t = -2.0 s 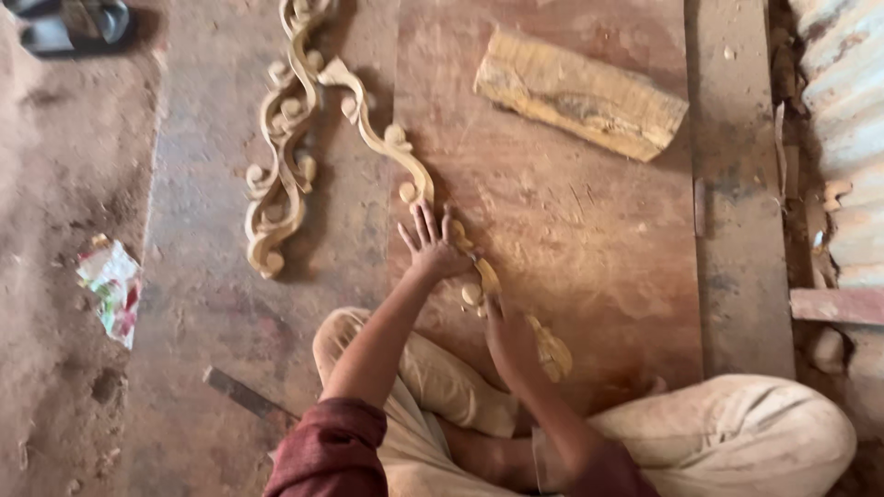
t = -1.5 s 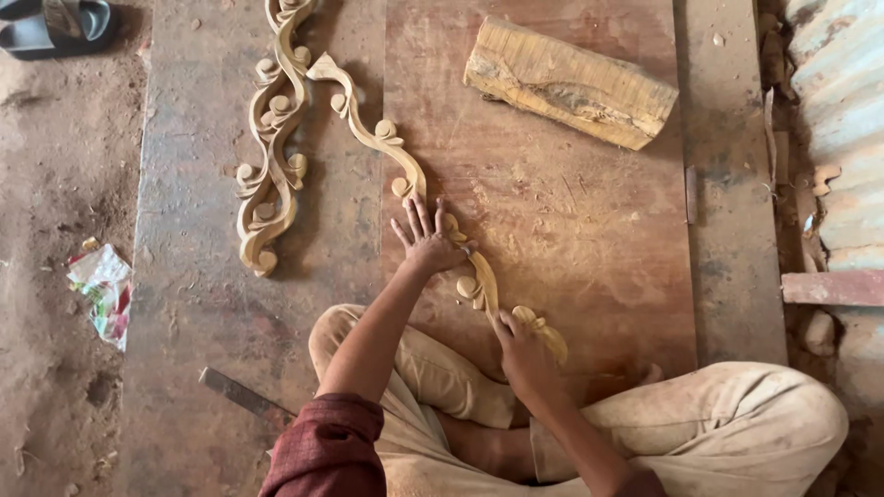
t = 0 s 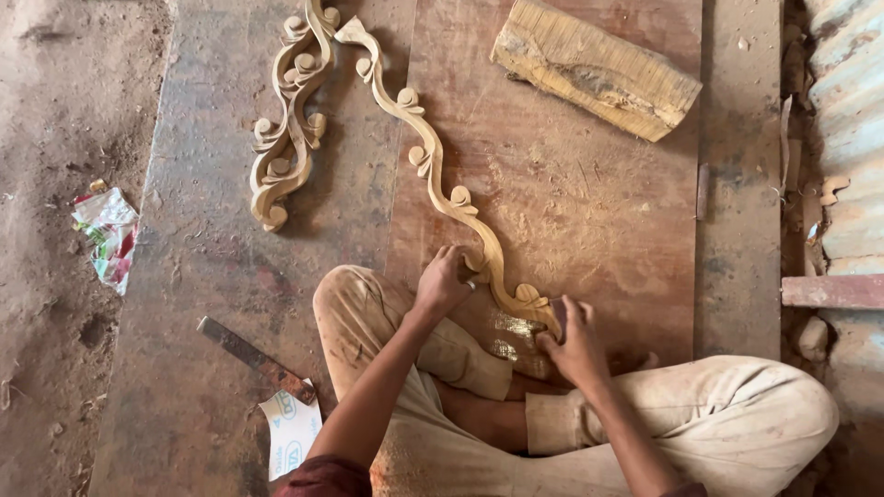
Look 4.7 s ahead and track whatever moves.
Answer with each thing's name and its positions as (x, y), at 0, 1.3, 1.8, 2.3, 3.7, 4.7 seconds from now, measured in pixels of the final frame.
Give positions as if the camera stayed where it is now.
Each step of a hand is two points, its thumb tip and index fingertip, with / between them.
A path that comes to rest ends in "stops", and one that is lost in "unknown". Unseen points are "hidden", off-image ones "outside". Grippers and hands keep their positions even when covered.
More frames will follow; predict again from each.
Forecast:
single wavy carved wooden strip: (437, 191) (450, 154) (451, 145) (454, 147) (440, 127) (436, 126)
small folded dark sandpaper piece: (558, 312) (523, 321) (515, 295) (521, 307) (496, 291) (517, 284)
left hand: (472, 286)/(466, 250) (479, 264)/(475, 182) (483, 259)/(476, 174) (485, 263)/(477, 174) (486, 265)/(476, 188) (488, 250)/(474, 187)
right hand: (536, 330)/(564, 292) (522, 321)/(526, 311) (511, 296)/(524, 301) (517, 300)/(531, 309) (491, 285)/(489, 278) (517, 296)/(516, 285)

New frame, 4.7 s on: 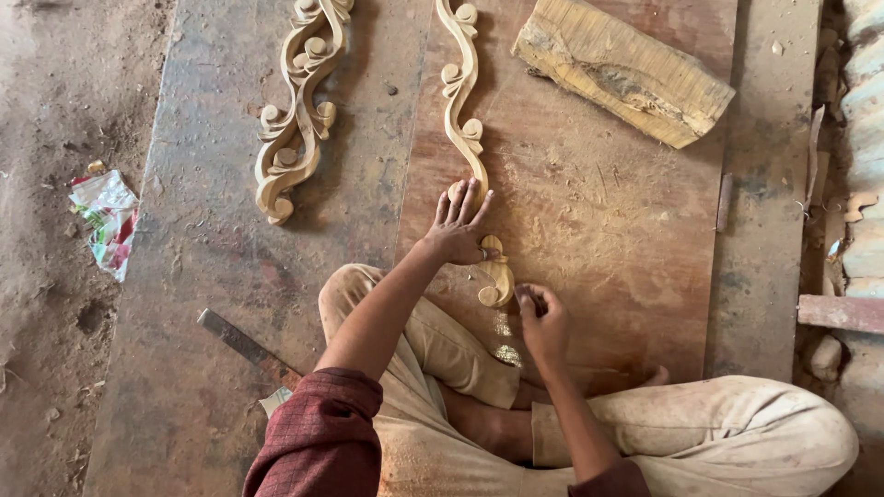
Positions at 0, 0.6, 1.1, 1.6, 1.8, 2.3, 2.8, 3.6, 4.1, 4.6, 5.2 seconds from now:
small folded dark sandpaper piece: (528, 295) (508, 297) (504, 305) (488, 298) (480, 284) hidden hidden hidden hidden hidden hidden
right hand: (527, 308)/(526, 297) (510, 293)/(502, 277) (501, 301)/(501, 292) (501, 338)/(492, 306) (498, 329)/(482, 293) (499, 330)/(476, 287) (504, 332)/(478, 291) (506, 333)/(483, 294) (504, 334)/(479, 293) (507, 328)/(480, 288) (506, 339)/(481, 295)

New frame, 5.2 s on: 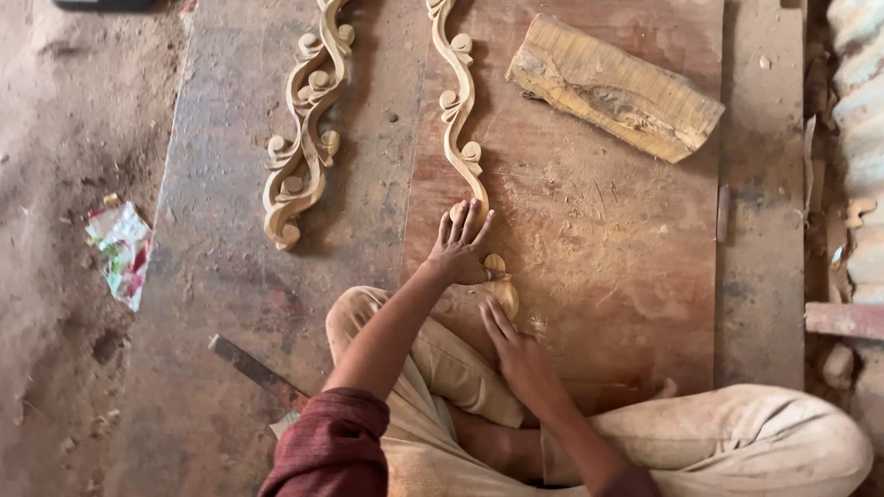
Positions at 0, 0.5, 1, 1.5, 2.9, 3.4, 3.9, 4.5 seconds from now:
single wavy carved wooden strip: (450, 146) (451, 146) (452, 141) (452, 148) (440, 158) (386, 331) (493, 398) (494, 397)
small folded dark sandpaper piece: hidden (502, 330) (499, 333) (497, 336) (540, 312) (626, 280) (549, 300) (549, 291)
left hand: (503, 277)/(487, 211) (501, 273)/(488, 207) (499, 272)/(487, 208) (455, 239)/(466, 197) (452, 242)/(502, 207) (508, 320)/(484, 290) (524, 288)/(510, 300) (523, 272)/(513, 294)
right hand: (512, 358)/(485, 314) (517, 354)/(496, 312) (509, 352)/(491, 311) (515, 354)/(490, 314) (519, 333)/(555, 296) (611, 297)/(624, 266) (557, 300)/(561, 288) (546, 278)/(547, 283)

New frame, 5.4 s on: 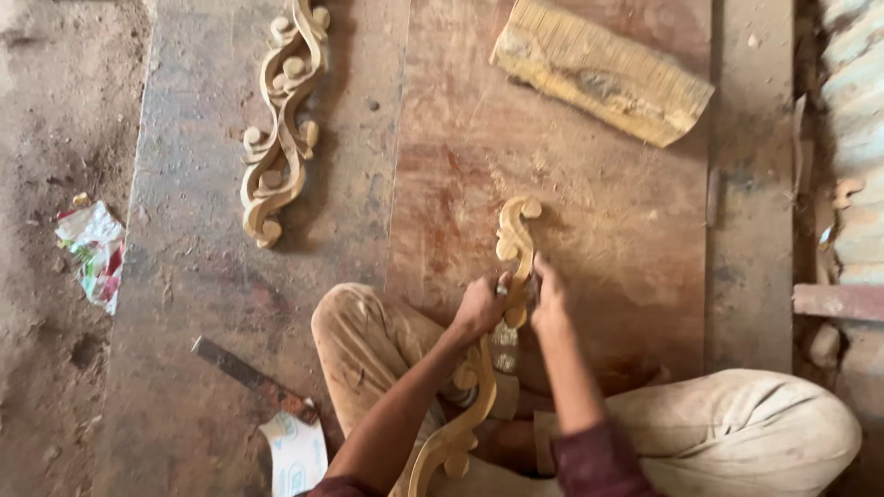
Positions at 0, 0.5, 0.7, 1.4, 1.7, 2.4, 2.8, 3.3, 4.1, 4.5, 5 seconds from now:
single wavy carved wooden strip: (485, 395) (482, 386) (483, 376) (483, 393) (481, 391) (483, 400) (488, 392) stops
small folded dark sandpaper piece: (533, 282) (532, 271) (537, 239) (531, 293) (532, 277) (533, 300) (539, 264) (534, 293) (548, 254) (536, 275) (533, 272)
right hand: (536, 242)/(535, 242) (538, 240)/(528, 241) (537, 239)/(530, 243) (538, 248)/(540, 252) (536, 246)/(540, 250) (542, 253)/(544, 261) (539, 253)/(540, 258) (538, 256)/(539, 262) (543, 263)/(544, 260) (535, 265)/(539, 266) (536, 270)/(542, 271)

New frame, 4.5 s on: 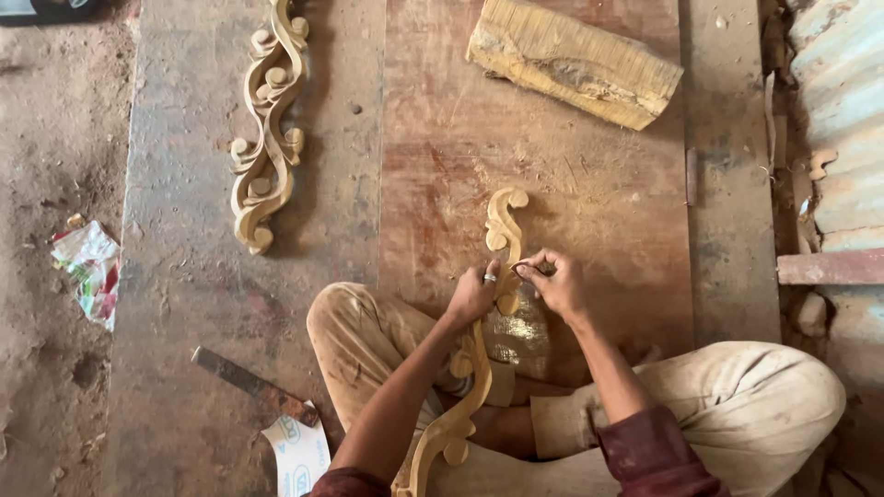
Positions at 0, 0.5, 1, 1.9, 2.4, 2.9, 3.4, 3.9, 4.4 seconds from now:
single wavy carved wooden strip: (481, 384) (480, 382) (482, 384) (483, 386) (453, 320) (461, 325) (453, 324) (449, 335) (448, 327)
small folded dark sandpaper piece: (522, 266) (519, 264) (523, 266) (533, 291) (534, 296) (502, 265) (484, 250) (469, 251) (461, 237)
left hand: (497, 258)/(494, 282) (501, 255)/(498, 279) (503, 259)/(500, 282) (486, 337)/(471, 325) (445, 268)/(445, 262) (443, 278)/(456, 267) (443, 271)/(451, 260) (449, 269)/(456, 264) (448, 266)/(457, 264)
right hand: (521, 257)/(525, 258) (521, 262)/(528, 262) (528, 248)/(534, 250) (519, 289)/(541, 259) (522, 283)/(525, 267) (497, 272)/(499, 258) (477, 256)/(480, 245) (467, 250)/(464, 225) (465, 260)/(461, 238)

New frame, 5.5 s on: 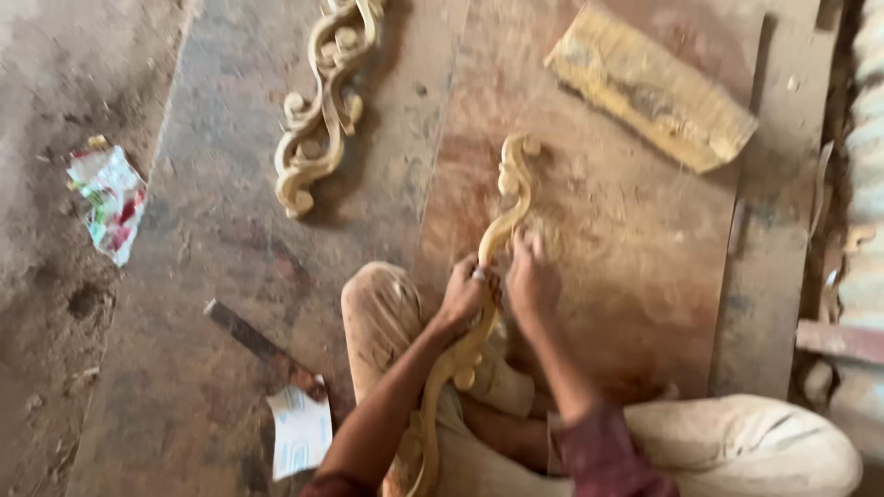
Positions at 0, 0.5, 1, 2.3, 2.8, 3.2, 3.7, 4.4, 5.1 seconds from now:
single wavy carved wooden strip: (483, 320) (486, 319) (487, 333) (490, 327) (492, 318) (489, 325) (488, 315) (492, 348) (492, 318)
small folded dark sandpaper piece: (519, 236) (524, 230) (521, 252) (521, 247) (526, 222) (517, 249) (521, 231) (517, 274) (527, 228)

